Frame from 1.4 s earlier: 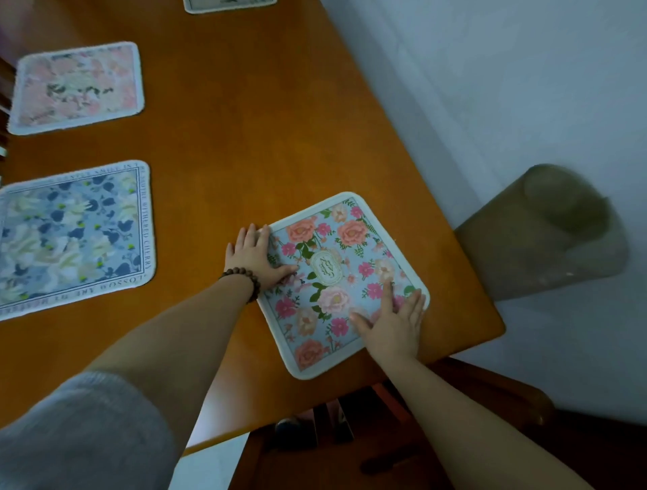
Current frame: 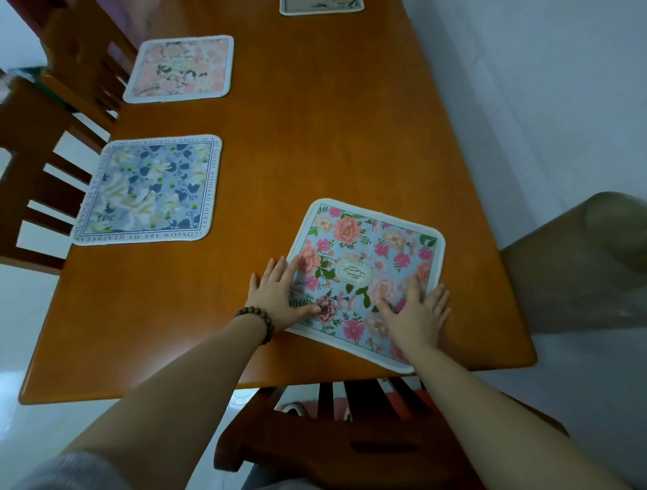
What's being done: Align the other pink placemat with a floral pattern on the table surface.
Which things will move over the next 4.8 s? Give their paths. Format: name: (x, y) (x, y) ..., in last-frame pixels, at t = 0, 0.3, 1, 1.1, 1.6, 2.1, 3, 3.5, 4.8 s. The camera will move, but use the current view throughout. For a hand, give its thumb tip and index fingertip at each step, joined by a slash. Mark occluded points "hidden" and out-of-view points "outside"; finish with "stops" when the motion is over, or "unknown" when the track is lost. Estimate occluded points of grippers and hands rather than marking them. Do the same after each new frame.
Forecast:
light blue placemat with pink roses: (354, 271) (343, 258) (331, 256) (331, 257) (344, 254) (352, 260) (358, 295) (360, 296) (362, 300)
left hand: (322, 305)/(296, 253) (314, 315)/(290, 267) (277, 285)/(253, 241) (281, 274)/(253, 229) (298, 303)/(274, 258) (314, 329)/(255, 283) (321, 380)/(273, 321) (326, 384)/(281, 310) (338, 383)/(281, 313)
right hand: (378, 295)/(415, 273) (372, 264)/(396, 235) (349, 283)/(385, 250) (350, 296)/(394, 267) (372, 275)/(408, 247) (386, 291)/(438, 259) (396, 362)/(441, 308) (397, 382)/(430, 303) (396, 380)/(428, 304)

